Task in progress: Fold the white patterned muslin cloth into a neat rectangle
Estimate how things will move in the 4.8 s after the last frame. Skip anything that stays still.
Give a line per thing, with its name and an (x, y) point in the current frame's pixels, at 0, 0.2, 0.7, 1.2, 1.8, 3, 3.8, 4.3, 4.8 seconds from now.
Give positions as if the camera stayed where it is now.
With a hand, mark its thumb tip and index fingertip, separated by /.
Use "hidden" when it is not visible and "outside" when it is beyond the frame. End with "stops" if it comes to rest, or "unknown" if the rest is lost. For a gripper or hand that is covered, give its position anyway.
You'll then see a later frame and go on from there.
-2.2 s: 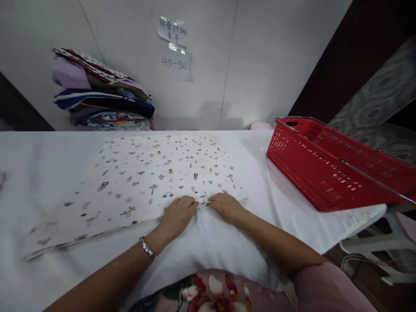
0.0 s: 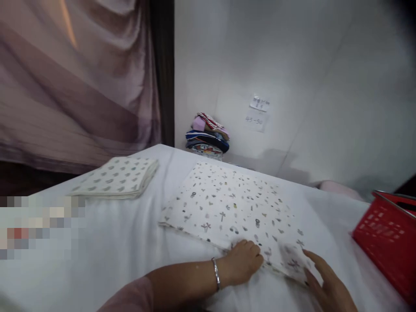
white patterned muslin cloth: (237, 206) (238, 207) (234, 205) (235, 210) (231, 203) stops
left hand: (253, 264)/(256, 263) (258, 265)/(258, 260) (246, 259)/(248, 256) (186, 230)/(193, 228) (183, 232)/(190, 228) (196, 234)/(196, 235) (195, 231)/(195, 235) (195, 232)/(196, 235) (194, 237)/(195, 239)
right hand: (304, 271)/(302, 253) (269, 284)/(265, 257) (261, 284)/(257, 258) (242, 271)/(238, 246) (208, 237)/(204, 236) (207, 240)/(202, 236) (211, 239)/(205, 233) (212, 238)/(205, 236) (208, 244)/(202, 241)

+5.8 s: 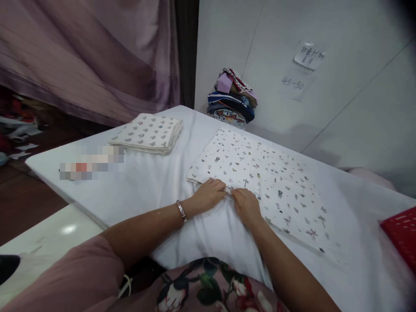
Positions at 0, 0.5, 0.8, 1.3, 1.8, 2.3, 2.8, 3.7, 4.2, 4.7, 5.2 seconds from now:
right hand: (236, 195)/(230, 192) (235, 198)/(229, 193) (232, 201)/(227, 195) (235, 200)/(228, 193) (286, 228)/(275, 213) (268, 213)/(261, 207) (267, 213)/(260, 208) (253, 212)/(249, 210) (253, 215)/(248, 214) (249, 212)/(241, 205) (234, 202)/(226, 195)

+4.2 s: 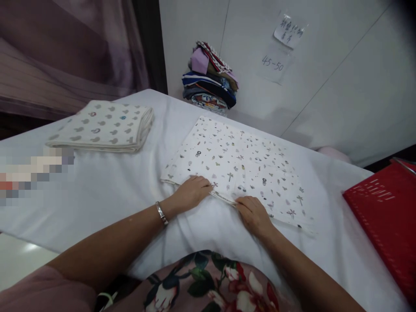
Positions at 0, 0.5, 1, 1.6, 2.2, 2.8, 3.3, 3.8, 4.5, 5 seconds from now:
white patterned muslin cloth: (239, 163) (242, 167) (243, 169) (245, 168) (246, 169) (246, 170) (243, 168) (239, 166) stops
left hand: (210, 191)/(213, 191) (208, 193)/(210, 193) (202, 193)/(203, 194) (161, 176)/(167, 172) (164, 185)/(161, 185) (163, 179)/(163, 176) (163, 178)/(163, 172) (163, 178)/(166, 171) (164, 178)/(167, 175) (163, 179)/(167, 176)
right hand: (240, 208)/(235, 207) (236, 205)/(227, 199) (220, 196)/(211, 190) (220, 197)/(208, 192) (219, 197)/(208, 193) (219, 198)/(208, 194) (215, 199)/(207, 193) (168, 179)/(166, 176) (171, 175)/(168, 182) (168, 181)/(168, 183)

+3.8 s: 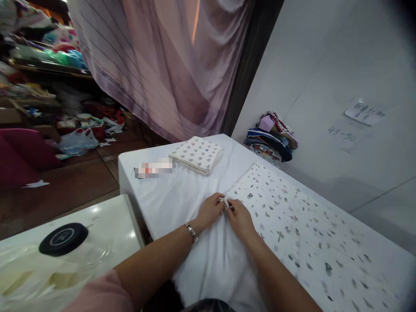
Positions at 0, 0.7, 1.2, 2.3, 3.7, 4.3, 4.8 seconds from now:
white patterned muslin cloth: (302, 227) (300, 227) (300, 226) (283, 215) (283, 221) (284, 218) (293, 228)
right hand: (228, 206)/(225, 202) (232, 204)/(226, 209) (226, 208)/(225, 209) (225, 214)/(221, 209) outside outside outside

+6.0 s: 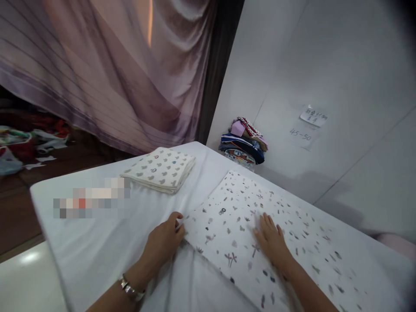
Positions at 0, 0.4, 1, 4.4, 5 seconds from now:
white patterned muslin cloth: (266, 236) (266, 233) (271, 240) (294, 244) (349, 161)
left hand: (181, 225)/(182, 220) (181, 226)/(182, 219) (184, 221)/(185, 218) (232, 224)/(231, 228) (303, 100)/(297, 101)
right hand: (254, 230)/(259, 216) (235, 230)/(239, 214) (188, 241)/(187, 222) outside outside

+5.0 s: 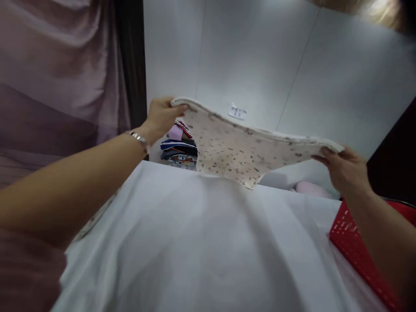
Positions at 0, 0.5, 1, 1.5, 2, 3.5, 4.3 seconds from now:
white patterned muslin cloth: (234, 149) (217, 232) (218, 240) (218, 245) (219, 242) (218, 235) (215, 235)
left hand: (189, 105)/(187, 106) (137, 261)/(139, 266) (136, 284)/(140, 278) outside/(150, 289) (177, 307)/(180, 300) (182, 295)/(187, 288) (184, 280)/(188, 274)
right hand: (327, 149)/(327, 145) (287, 302)/(276, 292) outside outside outside outside/(221, 306) (233, 297)/(225, 286)

